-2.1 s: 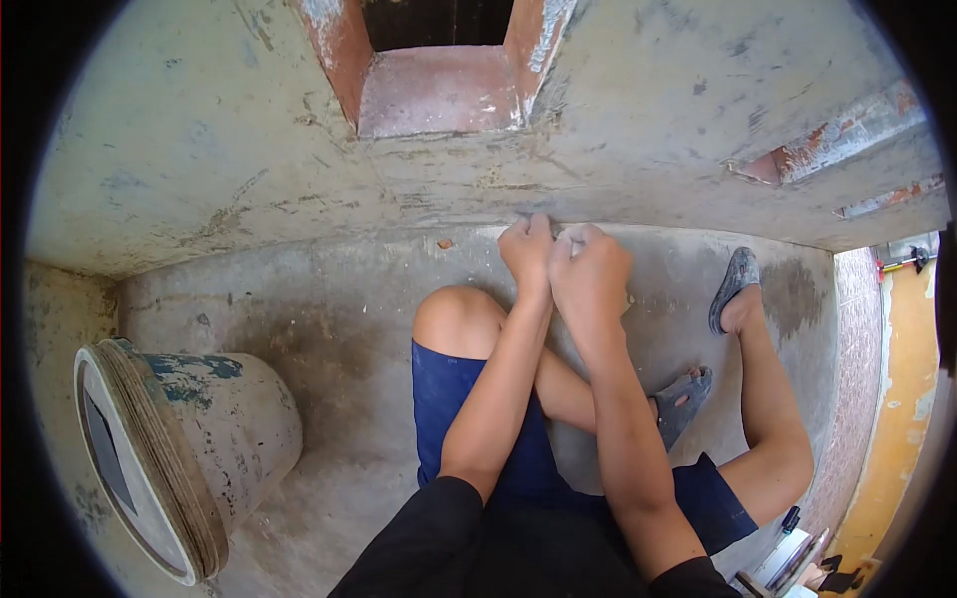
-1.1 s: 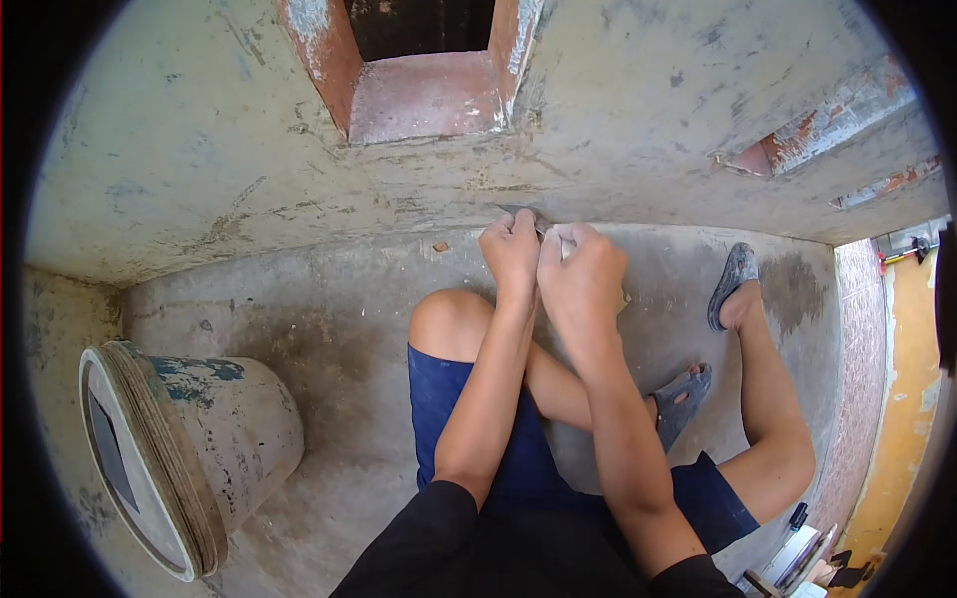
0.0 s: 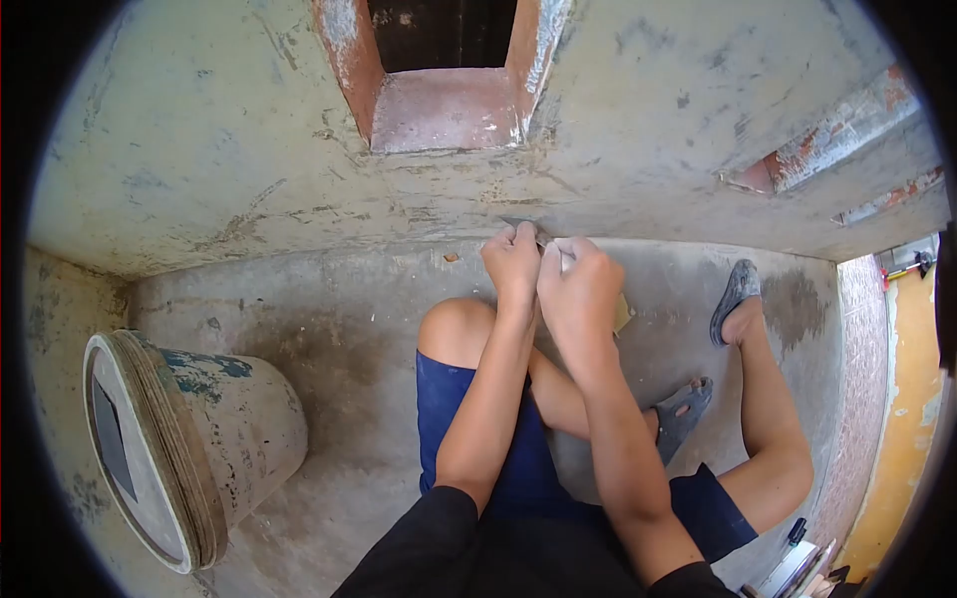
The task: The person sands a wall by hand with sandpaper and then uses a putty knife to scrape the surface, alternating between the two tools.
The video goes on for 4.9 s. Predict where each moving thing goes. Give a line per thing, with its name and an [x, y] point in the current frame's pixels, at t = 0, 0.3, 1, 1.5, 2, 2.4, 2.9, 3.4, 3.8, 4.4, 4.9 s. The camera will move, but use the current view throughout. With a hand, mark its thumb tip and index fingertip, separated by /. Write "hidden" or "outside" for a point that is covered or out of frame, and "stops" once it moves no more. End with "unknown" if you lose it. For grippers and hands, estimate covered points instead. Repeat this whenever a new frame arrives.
metal putty knife with pale handle: [541, 241] [537, 241] [535, 240] [533, 244] [541, 244] [535, 245] [541, 243] [558, 243] [575, 249] [581, 267] [581, 271]
left hand: [522, 227]/[529, 250] [516, 219]/[521, 240] [516, 231]/[521, 255] [521, 230]/[520, 254] [521, 228]/[521, 253] [514, 228]/[510, 252] [524, 228]/[522, 253] [539, 228]/[542, 253] [567, 234]/[573, 252] [571, 249]/[578, 258] [569, 243]/[577, 250]
right hand: [547, 249]/[551, 250] [551, 247]/[554, 248] [543, 259]/[548, 260] [542, 254]/[545, 255] [551, 254]/[553, 260] [544, 256]/[547, 258] [550, 253]/[551, 254] [566, 258]/[571, 258] [584, 270]/[592, 262] [581, 296]/[588, 288] [589, 290]/[582, 286]

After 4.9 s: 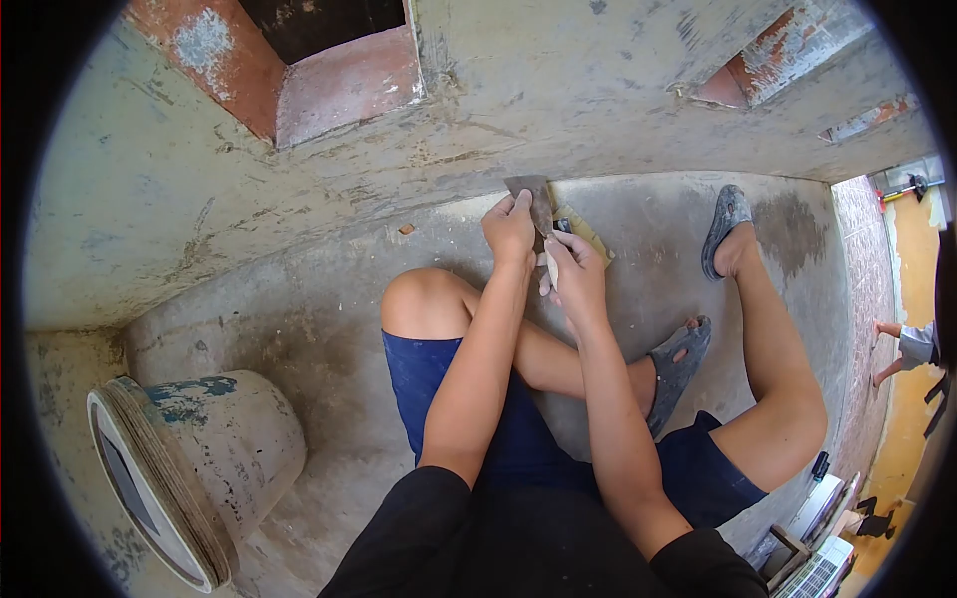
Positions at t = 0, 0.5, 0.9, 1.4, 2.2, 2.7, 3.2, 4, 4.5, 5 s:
metal putty knife with pale handle: [541, 220] [538, 223] [544, 217] [543, 205] [542, 195] [542, 197] [545, 195] [559, 183] [558, 175] [550, 179]
left hand: [525, 192]/[535, 198] [518, 191]/[528, 195] [530, 194]/[538, 200] [533, 184]/[542, 189] [532, 174]/[537, 188] [528, 177]/[530, 191] [536, 174]/[536, 193] [559, 170]/[556, 179] [557, 162]/[554, 173] [546, 163]/[543, 175]
right hand: [550, 240]/[543, 236] [550, 239]/[538, 231] [556, 231]/[546, 216] [549, 217]/[533, 215] [550, 199]/[541, 215] [546, 197]/[539, 208] [560, 200]/[547, 215] [570, 178]/[557, 187] [571, 171]/[556, 182] [567, 179]/[554, 191]

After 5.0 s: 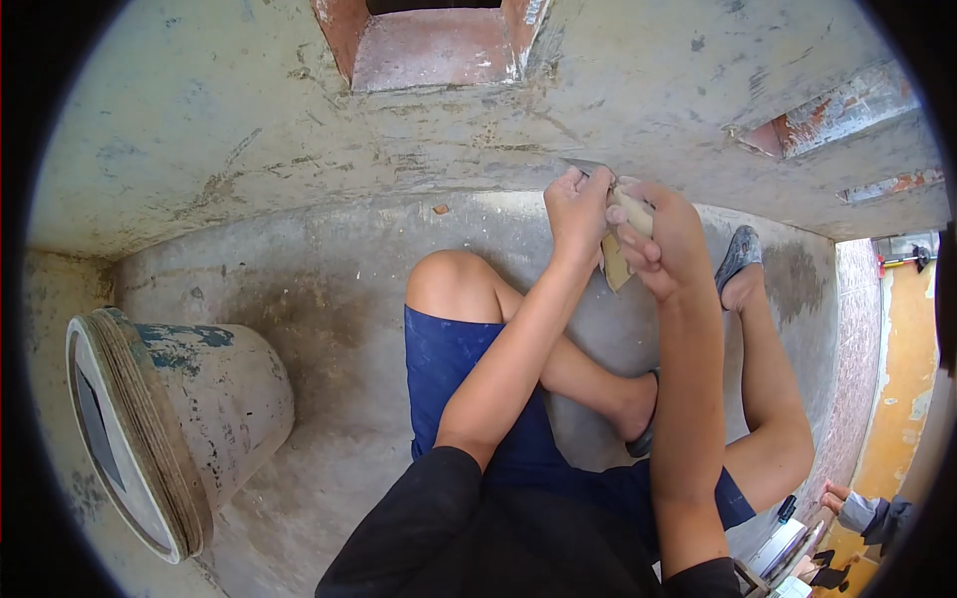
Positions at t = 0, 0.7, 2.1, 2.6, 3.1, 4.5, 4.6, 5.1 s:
left hand: [607, 171]/[602, 181] [602, 170]/[602, 184] [616, 176]/[578, 167] [613, 180]/[575, 166] [605, 173]/[579, 156] stops
right hand: [632, 188]/[619, 196] [632, 186]/[622, 196] [650, 210]/[638, 193] [646, 199]/[637, 189] [646, 202]/[638, 196] [642, 197]/[641, 200] [644, 201]/[645, 208] [640, 207]/[639, 211]

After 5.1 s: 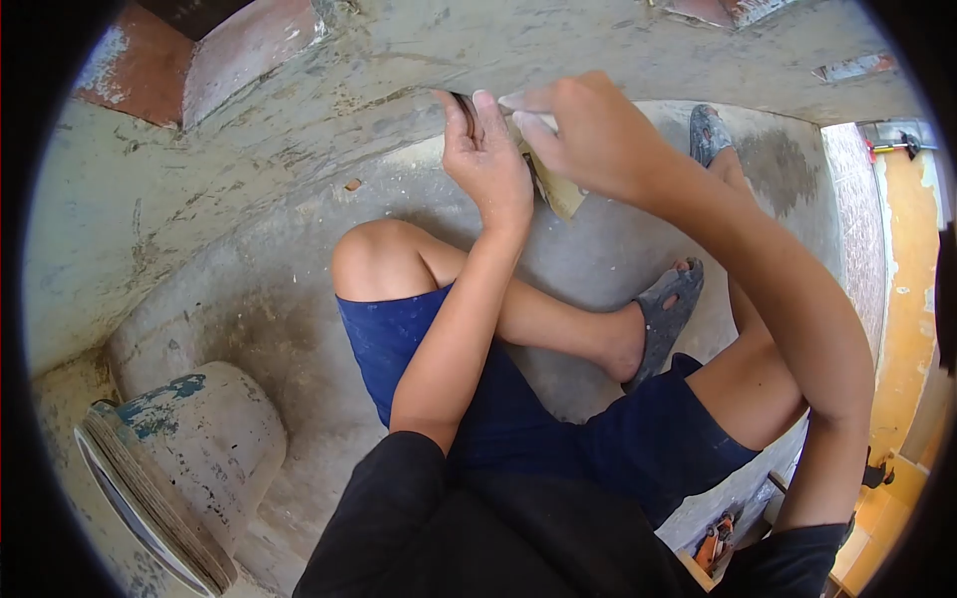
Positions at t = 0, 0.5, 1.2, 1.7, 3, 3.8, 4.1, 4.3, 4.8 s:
metal putty knife with pale handle: [501, 103] [496, 95] [498, 103] [488, 104] [493, 103] [474, 109] [469, 116] [487, 100] [479, 111]
left hand: [485, 97]/[459, 82] [479, 93]/[449, 77] [493, 95]/[448, 87] [487, 99]/[438, 92] [496, 100]/[441, 96] [485, 110]/[432, 104] [474, 103]/[422, 100] [483, 94]/[427, 87] [474, 106]/[432, 103]
right hand: [536, 120]/[542, 124] [540, 106]/[545, 108] [535, 113]/[526, 103] [515, 107]/[508, 99] [528, 110]/[523, 108] [499, 117]/[489, 109] [501, 122]/[490, 114] [518, 117]/[511, 111] [508, 131]/[507, 127]

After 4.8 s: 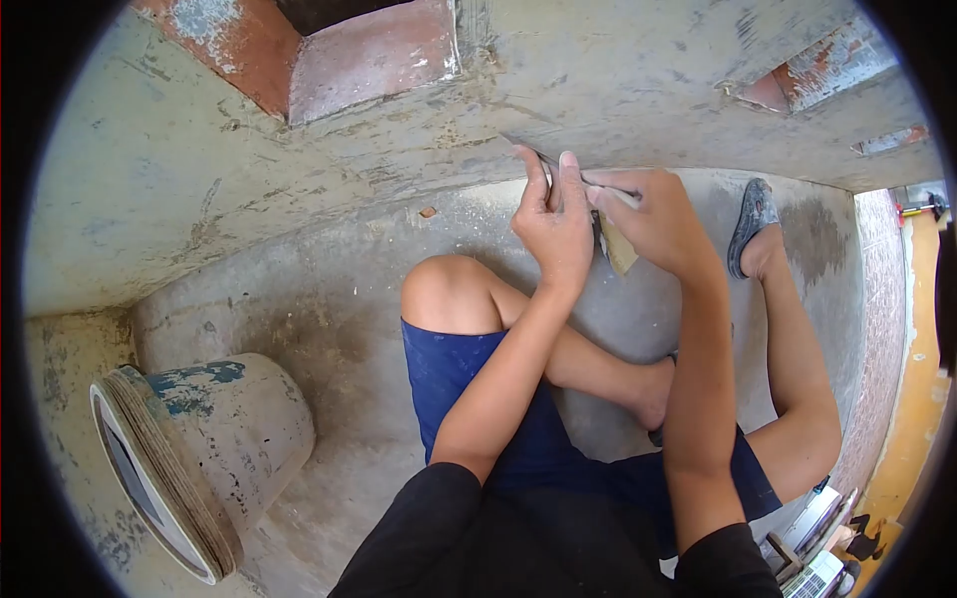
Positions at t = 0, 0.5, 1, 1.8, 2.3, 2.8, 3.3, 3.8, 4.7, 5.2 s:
metal putty knife with pale handle: [573, 172] [541, 202] [540, 186] [507, 174] [520, 186] [530, 186] [526, 189] [533, 184] [531, 183] [562, 194]
left hand: [569, 167]/[527, 154] [538, 156]/[519, 161] [520, 158]/[508, 156] [491, 145]/[491, 140] [494, 161]/[499, 166] [504, 158]/[509, 155] [498, 157]/[502, 158] [502, 154]/[508, 154] [501, 155]/[505, 155] [520, 156]/[535, 155]
right hand: [599, 197]/[596, 191] [556, 232]/[556, 224] [543, 210]/[541, 224] [500, 190]/[489, 200] [518, 205]/[512, 215] [529, 211]/[522, 214] [520, 211]/[516, 214] [537, 200]/[539, 196] [530, 201]/[531, 199] [571, 228]/[575, 200]

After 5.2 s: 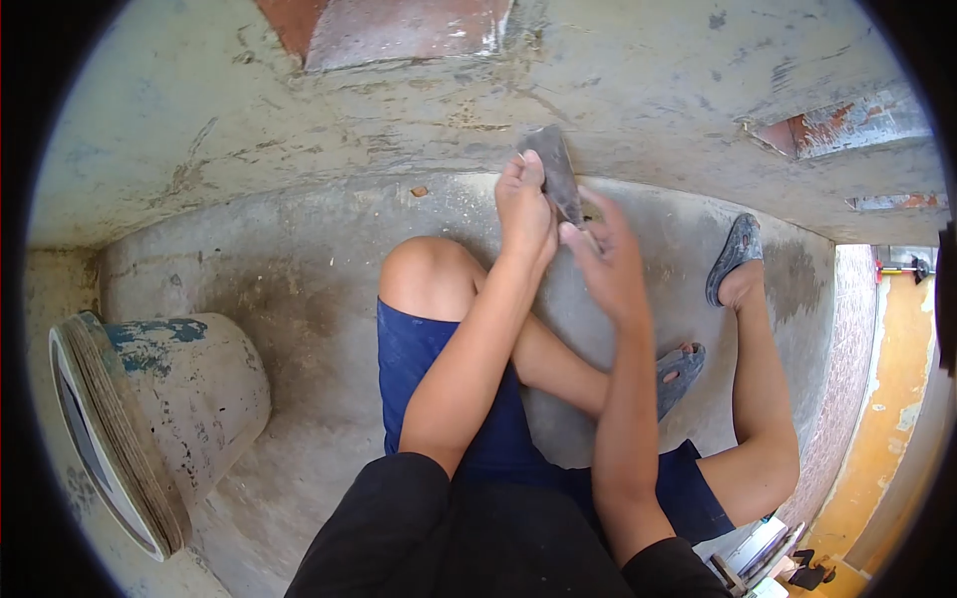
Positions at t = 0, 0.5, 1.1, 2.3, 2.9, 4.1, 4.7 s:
metal putty knife with pale handle: [565, 194] [580, 176] [579, 166] [571, 165] stops
left hand: [530, 149]/[545, 151] [561, 153]/[551, 151] [562, 151]/[530, 147] [555, 152]/[526, 147] [550, 153]/[526, 145] [557, 151]/[520, 139] [531, 147]/[518, 132]
right hand: [569, 230]/[577, 202] [611, 199]/[611, 186] [616, 188]/[620, 175] [606, 184]/[610, 171] [598, 180]/[602, 170] [588, 173]/[589, 163] [578, 175]/[578, 163]

